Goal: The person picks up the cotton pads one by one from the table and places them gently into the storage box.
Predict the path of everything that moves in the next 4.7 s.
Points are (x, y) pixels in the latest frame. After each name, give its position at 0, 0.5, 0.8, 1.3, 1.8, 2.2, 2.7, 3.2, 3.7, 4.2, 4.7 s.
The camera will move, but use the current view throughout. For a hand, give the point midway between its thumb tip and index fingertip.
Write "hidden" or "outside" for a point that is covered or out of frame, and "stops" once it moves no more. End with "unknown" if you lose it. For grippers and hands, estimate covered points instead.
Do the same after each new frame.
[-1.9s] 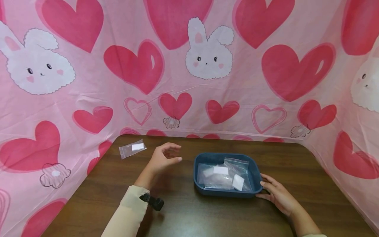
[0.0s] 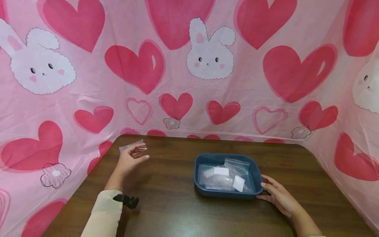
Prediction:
white cotton pad in clear zip bag: (133, 146) (133, 146) (133, 146) (133, 146) (135, 147) (136, 149) (138, 152) (140, 154) (142, 156) (144, 158) (145, 160)
left hand: (145, 151) (139, 150) (136, 150) (134, 150) (136, 153) (136, 155) (137, 159) (137, 161) (139, 165) (140, 167) (141, 168)

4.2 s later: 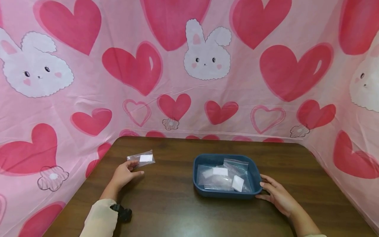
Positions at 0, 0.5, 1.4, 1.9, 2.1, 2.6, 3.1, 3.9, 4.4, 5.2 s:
white cotton pad in clear zip bag: (142, 159) (143, 161) (144, 162) (144, 162) (145, 163) (145, 163) (146, 165) (150, 163) (154, 163) (162, 163)
left hand: (139, 168) (140, 170) (136, 165) (136, 166) (137, 167) (138, 169) (138, 170) (141, 167) (145, 166) (153, 165)

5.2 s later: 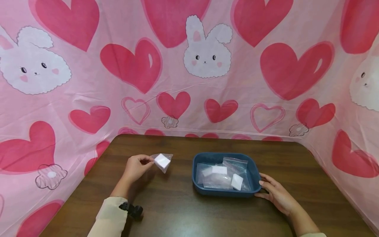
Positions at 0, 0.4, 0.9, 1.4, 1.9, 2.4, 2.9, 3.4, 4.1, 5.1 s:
white cotton pad in clear zip bag: (161, 161) (167, 162) (172, 161) (176, 161) (180, 162) (185, 162) (192, 163) (201, 162) (210, 162) (223, 164)
left hand: (152, 164) (157, 163) (162, 162) (167, 162) (171, 163) (176, 163) (184, 162) (192, 161) (201, 160) (216, 160)

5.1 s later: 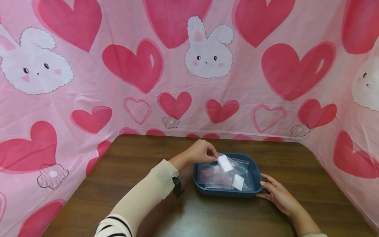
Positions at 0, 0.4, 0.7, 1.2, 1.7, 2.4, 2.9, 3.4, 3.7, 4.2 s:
white cotton pad in clear zip bag: (224, 164) (230, 164) (230, 168) (228, 174) stops
left hand: (217, 160) (222, 162) (224, 165) (223, 168) (222, 164) (212, 162) (202, 161) (193, 164) (188, 165) (182, 170)

